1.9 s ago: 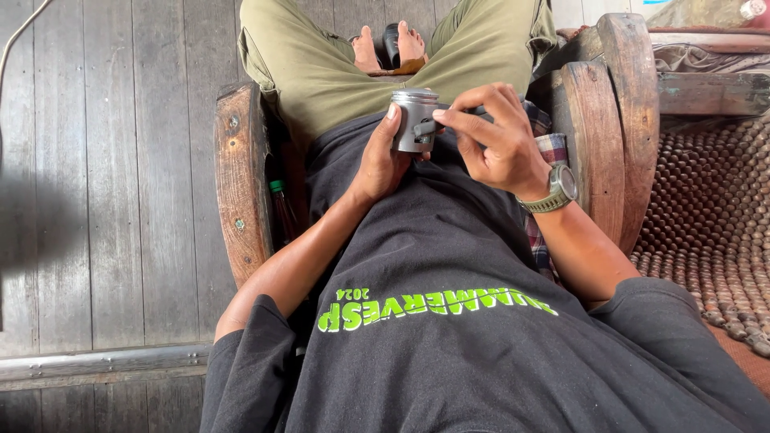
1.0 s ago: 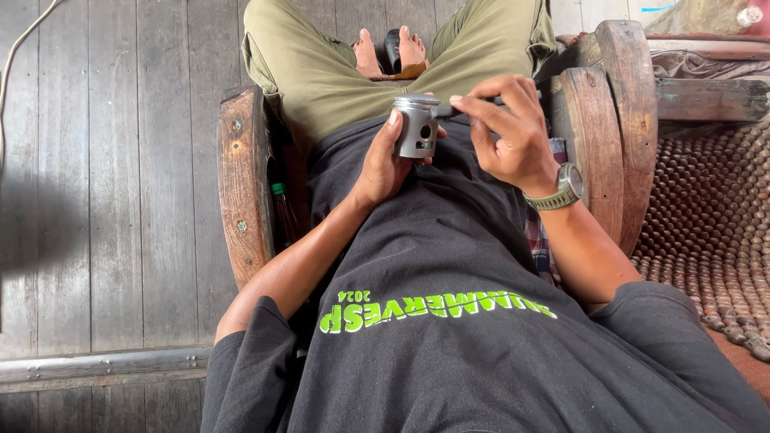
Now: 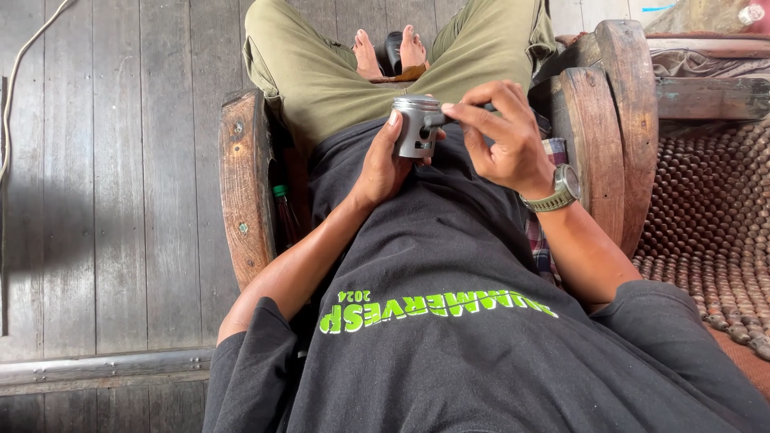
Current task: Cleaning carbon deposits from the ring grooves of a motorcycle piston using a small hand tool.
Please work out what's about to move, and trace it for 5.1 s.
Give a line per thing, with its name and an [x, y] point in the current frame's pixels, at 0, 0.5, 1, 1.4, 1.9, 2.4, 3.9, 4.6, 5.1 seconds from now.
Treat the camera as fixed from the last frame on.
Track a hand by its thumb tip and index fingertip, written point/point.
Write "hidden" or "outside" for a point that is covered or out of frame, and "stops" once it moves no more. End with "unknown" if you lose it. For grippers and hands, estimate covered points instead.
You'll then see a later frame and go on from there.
left hand: [395, 113]/[431, 100] [395, 113]/[432, 108] [392, 114]/[431, 100] [391, 112]/[431, 100] [398, 115]/[432, 101] [399, 116]/[430, 99] [390, 115]/[432, 130] stops

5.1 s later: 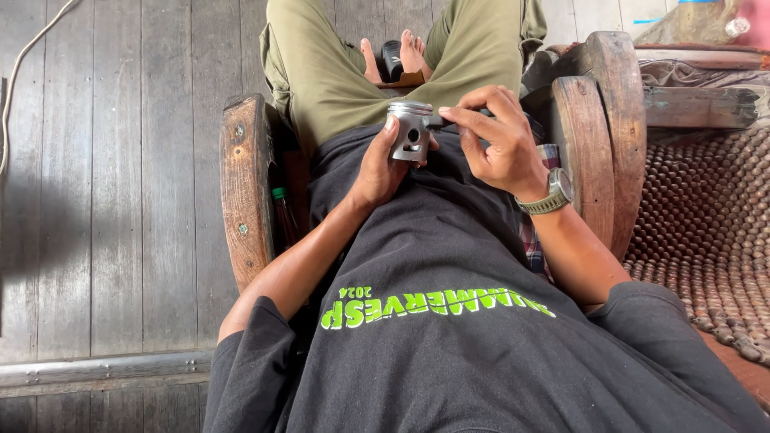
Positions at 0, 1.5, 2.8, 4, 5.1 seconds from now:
silver motorcycle piston: [409, 132] [410, 73] outside outside outside
small black-handled wire brush: [479, 113] [435, 54] outside outside outside
left hand: [390, 118]/[431, 133] [393, 59]/[422, 51] outside outside outside
right hand: [462, 119]/[446, 116] [464, 43]/[440, 42] outside outside unknown

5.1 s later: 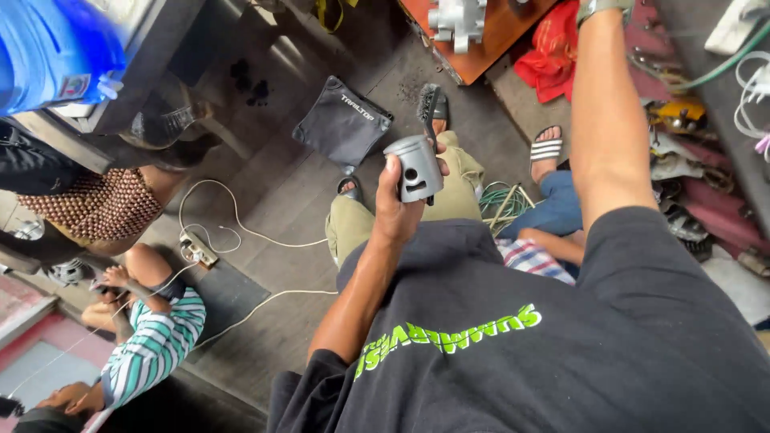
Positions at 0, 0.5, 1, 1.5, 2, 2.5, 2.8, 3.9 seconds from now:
silver motorcycle piston: [414, 168] [398, 106] [337, 135] [201, 242] [238, 392] outside outside outside
small black-handled wire brush: [431, 138] [409, 75] [349, 100] [213, 216] [245, 377] outside outside outside
dark smartphone: hidden hidden outside [393, 159] [318, 363] outside outside outside
left hand: [388, 159]/[430, 141] [370, 100]/[409, 83] [307, 131]/[350, 110] [176, 234]/[222, 224] [214, 393]/[250, 375] outside outside outside

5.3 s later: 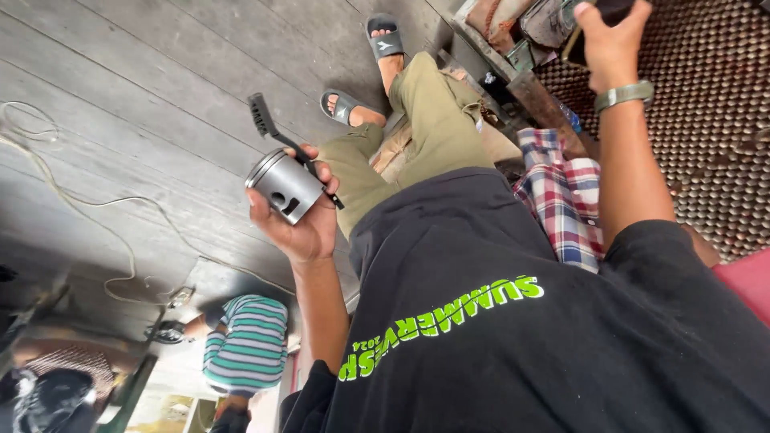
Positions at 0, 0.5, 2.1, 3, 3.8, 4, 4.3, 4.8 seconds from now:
silver motorcycle piston: [285, 185] [284, 103] [398, 218] [399, 272] [386, 287] stops
small black-handled wire brush: [292, 147] [295, 70] [411, 179] [441, 243] [430, 289] [426, 285] [426, 289] [430, 278]
dark smartphone: [598, 24] [561, 84] [551, 128] [551, 128] hidden hidden hidden hidden
left hand: [251, 193]/[292, 157] [255, 99]/[296, 86] [382, 211]/[408, 192] [388, 276]/[403, 241] [355, 286]/[387, 259] stops
right hand: [584, 5]/outside [545, 109]/[575, 92] [508, 137]/[502, 144] [453, 255]/[440, 240] [424, 299]/[411, 283] [426, 289]/[411, 280] [421, 300]/[405, 289] [427, 288]/[412, 273]

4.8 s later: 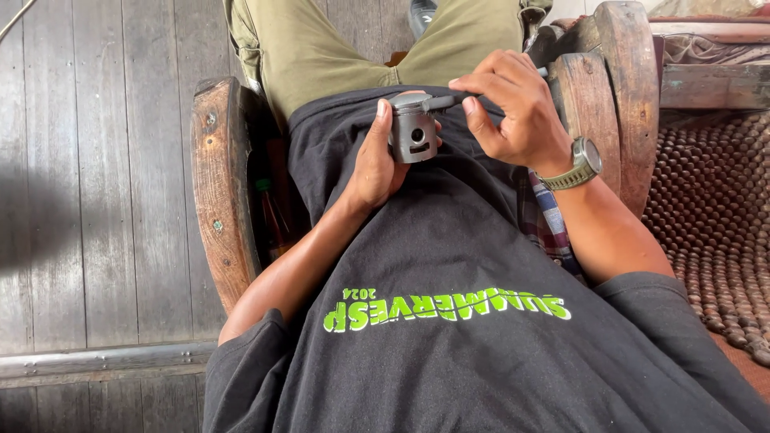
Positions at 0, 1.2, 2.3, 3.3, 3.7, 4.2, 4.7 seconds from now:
left hand: [380, 103]/[423, 97] [383, 109]/[416, 93] [381, 105]/[415, 95] [379, 107]/[416, 94] [379, 107]/[418, 94] [375, 106]/[415, 94] [408, 124]/[414, 84]
right hand: [468, 99]/[454, 88] [463, 96]/[453, 94] [462, 96]/[452, 92] [448, 114]/[435, 108] [447, 115]/[435, 109] [460, 97]/[446, 91] [466, 96]/[448, 90]

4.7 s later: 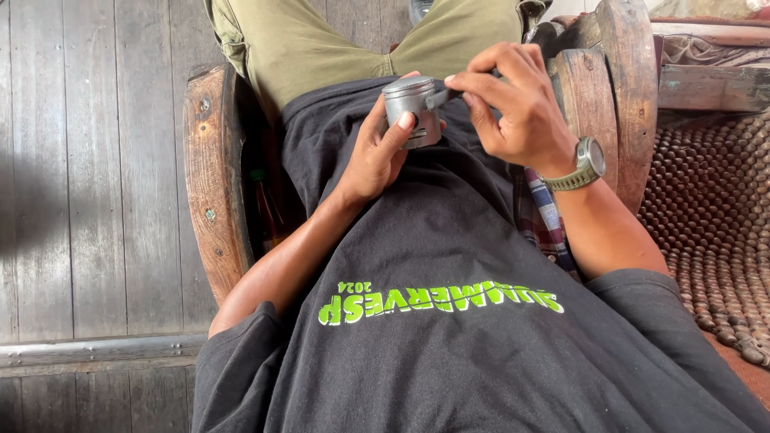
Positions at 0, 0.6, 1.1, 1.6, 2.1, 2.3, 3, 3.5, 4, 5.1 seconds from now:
right hand: [468, 89]/[450, 82] [462, 84]/[446, 80] [476, 77]/[457, 71] [463, 93]/[449, 81] [457, 102]/[448, 93] [467, 83]/[463, 75] [460, 92]/[456, 82] [470, 82]/[463, 76] [456, 98]/[449, 92] [463, 90]/[458, 81]

